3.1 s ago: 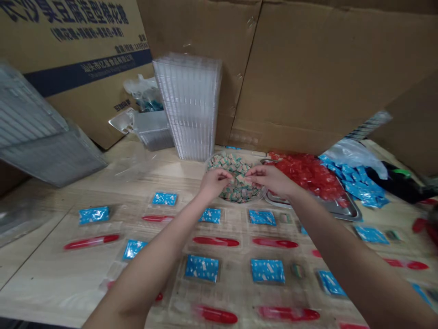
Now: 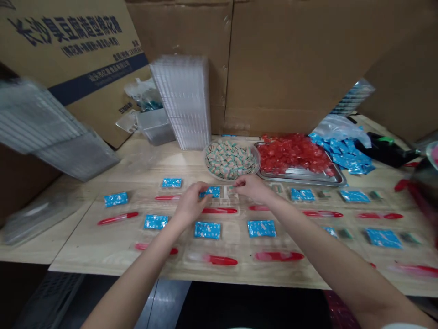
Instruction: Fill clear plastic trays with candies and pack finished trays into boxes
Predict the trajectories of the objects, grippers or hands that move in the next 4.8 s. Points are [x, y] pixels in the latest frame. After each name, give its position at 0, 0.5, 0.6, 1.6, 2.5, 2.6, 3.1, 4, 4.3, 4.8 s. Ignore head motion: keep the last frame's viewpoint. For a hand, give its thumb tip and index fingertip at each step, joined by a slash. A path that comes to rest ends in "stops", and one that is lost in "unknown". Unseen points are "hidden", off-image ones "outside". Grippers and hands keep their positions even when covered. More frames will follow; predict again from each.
stack of beige-green wrapped candies: hidden hidden hidden hidden [230, 154] [220, 153] [211, 150] [227, 157] [216, 155] [216, 154]
left hand: [211, 193]/[210, 187] [207, 201]/[209, 194] [206, 201]/[208, 194] [208, 173]/[210, 170] [230, 156]/[231, 157] [220, 153]/[222, 154] [213, 149]/[213, 148] [228, 156]/[227, 156] [217, 155]/[215, 153] [217, 153]/[215, 151]
right hand: [232, 190]/[235, 190] [231, 190]/[232, 191] [230, 190]/[231, 189] [231, 158]/[231, 156] [233, 156]/[232, 157] [234, 155]/[232, 156] [224, 147]/[225, 148] [229, 156]/[229, 157] [223, 146]/[222, 146] [223, 145]/[221, 149]

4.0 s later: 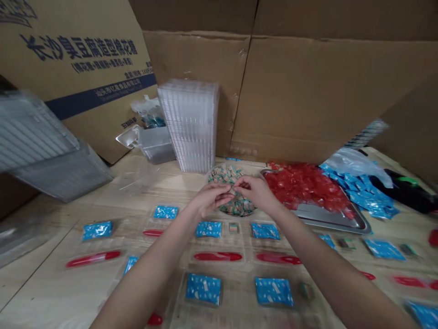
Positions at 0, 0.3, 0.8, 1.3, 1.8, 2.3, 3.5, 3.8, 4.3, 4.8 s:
stack of beige-green wrapped candies: [232, 190] [219, 186] [219, 184] [229, 193] [231, 192] [230, 196] [237, 194] [234, 192] [239, 195] [236, 290]
left hand: [233, 189]/[231, 188] [220, 186]/[218, 183] [221, 184]/[218, 181] [228, 196]/[229, 192] [228, 195]/[229, 191] [226, 198]/[228, 193] [235, 191]/[237, 191] [231, 188]/[233, 188] [233, 194]/[239, 199] [196, 313]/[199, 297]
right hand: [234, 189]/[233, 189] [227, 173]/[225, 172] [227, 174]/[224, 177] [232, 190]/[229, 192] [236, 186]/[232, 188] [236, 197]/[233, 199] [242, 198]/[235, 190] [238, 195]/[234, 185] [242, 197]/[238, 191] [236, 300]/[233, 296]

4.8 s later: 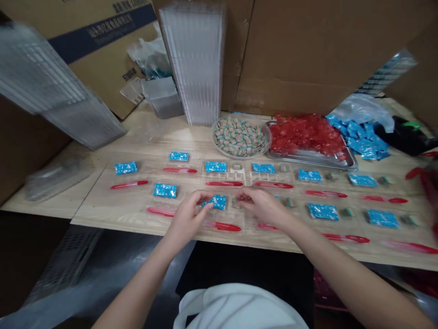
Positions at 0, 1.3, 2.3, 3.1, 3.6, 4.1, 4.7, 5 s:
left hand: [211, 204]/[213, 197] [232, 206]/[231, 195] [215, 208]/[220, 204] [239, 204]/[240, 203] [233, 207]/[235, 205] [235, 205]/[235, 204] [225, 203]/[228, 200] [214, 206]/[218, 204]
right hand: [239, 203]/[236, 202] [237, 195]/[237, 196] [242, 204]/[239, 204] [253, 210]/[250, 212] [245, 209]/[244, 213] [248, 214]/[248, 217] [248, 211]/[246, 210] [238, 206]/[236, 207]

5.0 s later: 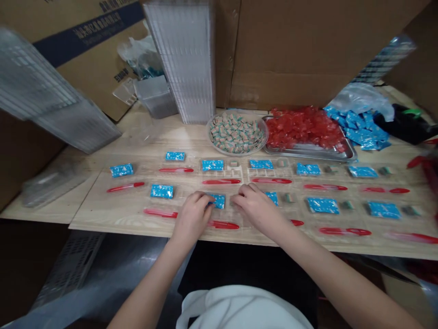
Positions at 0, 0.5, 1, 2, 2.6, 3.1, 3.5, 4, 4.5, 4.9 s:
stack of beige-green wrapped candies: hidden hidden hidden [233, 123] [235, 122] [234, 117] [236, 119] [234, 121] [234, 120] [224, 115]
left hand: [212, 204]/[215, 202] [230, 202]/[232, 200] [214, 163]/[220, 160] [231, 121]/[232, 123] [233, 122]/[233, 123] [234, 116]/[234, 120] [235, 119]/[233, 121] [237, 119]/[233, 121] [233, 120]/[232, 121] [226, 115]/[223, 115]
right hand: [236, 203]/[234, 204] [259, 199]/[255, 197] [241, 137]/[237, 139] [238, 124]/[237, 127] [239, 120]/[240, 126] [236, 117]/[235, 123] [239, 119]/[238, 119] [237, 122]/[238, 123] [234, 118]/[237, 119] [235, 130]/[232, 130]

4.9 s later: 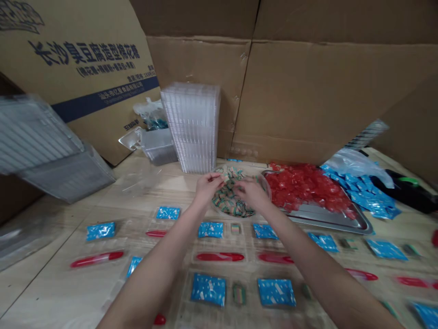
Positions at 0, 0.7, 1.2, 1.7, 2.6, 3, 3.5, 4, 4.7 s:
stack of beige-green wrapped candies: [224, 178] [230, 186] [231, 185] [232, 194] [184, 214] [181, 216] [184, 214] [186, 214] [188, 214]
left hand: [226, 177]/[223, 176] [230, 186]/[227, 184] [228, 183]/[228, 183] [230, 187]/[230, 188] [159, 230]/[167, 219] [160, 229]/[167, 218] [184, 212]/[187, 209] [183, 214]/[188, 214] [234, 194]/[235, 186]
right hand: [235, 189]/[233, 188] [233, 182]/[231, 184] [236, 185]/[234, 182] [233, 195]/[229, 190] [186, 212]/[184, 211] [197, 204]/[196, 204] [246, 205]/[243, 205] [230, 202]/[225, 197] [235, 190]/[235, 191]

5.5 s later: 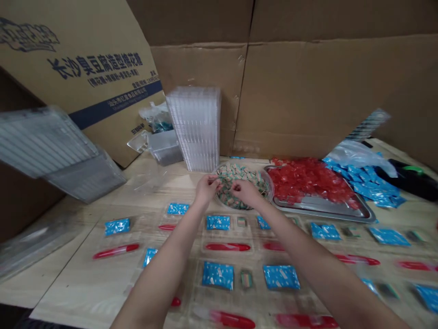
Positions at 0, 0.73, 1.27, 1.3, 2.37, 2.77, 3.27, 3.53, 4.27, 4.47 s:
stack of beige-green wrapped candies: [219, 182] [242, 189] [241, 186] [241, 186] [237, 189] [215, 182] [217, 184] [217, 185] [232, 193] [235, 196]
left hand: [219, 179]/[218, 178] [239, 187]/[240, 186] [238, 188]/[236, 183] [237, 188]/[235, 183] [237, 191]/[236, 186] [219, 181]/[215, 179] [220, 183]/[216, 181] [220, 184]/[216, 182] [235, 195]/[230, 191] [236, 196]/[234, 192]
right hand: [230, 191]/[230, 191] [244, 187]/[245, 185] unknown

